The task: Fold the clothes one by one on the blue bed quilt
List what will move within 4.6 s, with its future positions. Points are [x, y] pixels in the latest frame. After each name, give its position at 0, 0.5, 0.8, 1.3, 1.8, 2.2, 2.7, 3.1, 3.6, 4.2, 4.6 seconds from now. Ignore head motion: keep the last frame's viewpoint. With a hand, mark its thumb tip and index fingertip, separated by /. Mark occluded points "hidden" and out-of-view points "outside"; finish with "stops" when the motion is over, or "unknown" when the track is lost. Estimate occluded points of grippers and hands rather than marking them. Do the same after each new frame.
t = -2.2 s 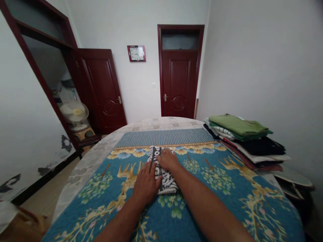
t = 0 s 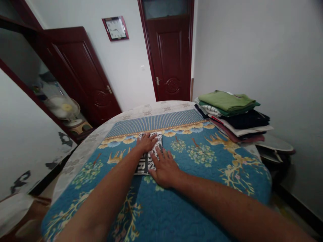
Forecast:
white T-shirt with black print: [149, 155] [149, 155] [149, 155] [149, 155] [149, 155] [149, 155] [149, 151] [146, 145] [146, 152] [155, 155] [156, 155]
left hand: [157, 139]/[156, 134] [153, 133]/[151, 129] [142, 131]/[141, 127] [133, 143]/[133, 138] [136, 153]/[134, 147] [139, 153]/[138, 150] [147, 164]/[146, 148] [137, 153]/[141, 146] unknown
right hand: [148, 172]/[151, 154] [148, 184]/[147, 163] [148, 199]/[146, 178] [150, 197]/[143, 194] [171, 150]/[169, 148] [170, 149]/[169, 147] [161, 148]/[157, 143] [158, 143]/[156, 140] [162, 140]/[160, 139] [178, 135]/[178, 137] [177, 138]/[180, 143]

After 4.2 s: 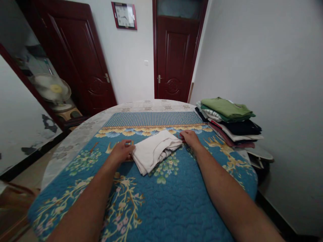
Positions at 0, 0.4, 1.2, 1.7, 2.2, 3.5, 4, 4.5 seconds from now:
white T-shirt with black print: [156, 150] [158, 150] [158, 150] [154, 148] [156, 151] [158, 158] stops
left hand: [135, 146]/[132, 142] [139, 152]/[136, 152] [141, 156]/[137, 157] [156, 162]/[155, 147] [134, 142]/[135, 139] [149, 150]/[145, 153] [163, 159]/[154, 150] [153, 149]/[155, 154]
right hand: [180, 134]/[179, 136] [179, 137]/[181, 142] [179, 142]/[179, 144] [167, 142]/[166, 135] [183, 131]/[179, 132] [174, 137]/[174, 139] [164, 141]/[160, 137] [171, 138]/[170, 143]

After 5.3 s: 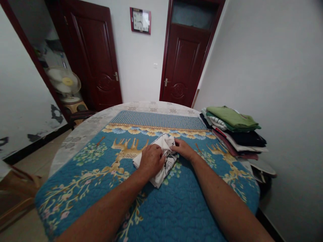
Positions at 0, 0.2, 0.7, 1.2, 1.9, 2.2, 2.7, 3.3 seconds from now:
white T-shirt with black print: [161, 157] [162, 160] [161, 147] [158, 151] [155, 153] [156, 154] [156, 154] [150, 146]
left hand: [165, 156]/[163, 158] [163, 150]/[161, 154] [138, 135]/[135, 135] [140, 139]/[139, 137] [135, 135]/[134, 135] [142, 137]/[140, 137] [143, 136]/[144, 135] [107, 126]/[110, 123]
right hand: [171, 148]/[167, 144] [172, 148]/[168, 144] [184, 134]/[183, 130] [165, 146]/[166, 140] [181, 139]/[181, 137] [166, 151]/[165, 148] [160, 150]/[158, 149] [192, 131]/[193, 129]

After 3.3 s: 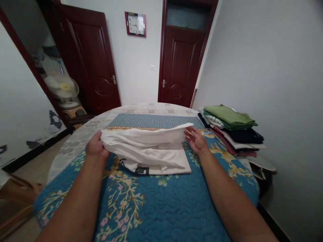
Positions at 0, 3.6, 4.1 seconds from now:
white T-shirt with black print: [148, 148] [157, 149] [112, 137]
left hand: [104, 130]/[107, 126] [101, 133]/[106, 134] [62, 135]/[58, 136]
right hand: [190, 131]/[191, 129] [196, 134]/[195, 135] [151, 100]/[153, 99]

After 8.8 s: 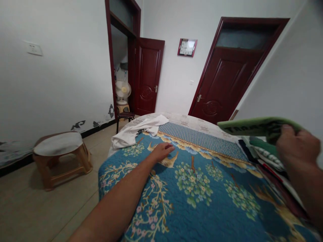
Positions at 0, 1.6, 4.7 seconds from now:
light green T-shirt: [260, 127] [193, 162] [201, 162]
left hand: [175, 148]/[174, 150] [185, 152]/[185, 150] [173, 150]/[175, 144]
right hand: [276, 124]/[274, 129] [193, 168]/[188, 162] [192, 168]/[192, 156]

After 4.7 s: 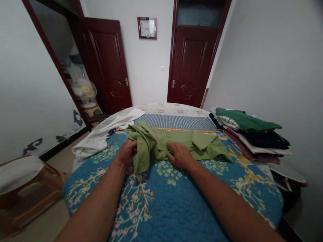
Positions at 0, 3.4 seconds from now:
light green T-shirt: [174, 145] [167, 154]
left hand: [143, 142]/[145, 136] [125, 135]/[123, 136]
right hand: [168, 153]/[168, 142] [201, 149]/[199, 148]

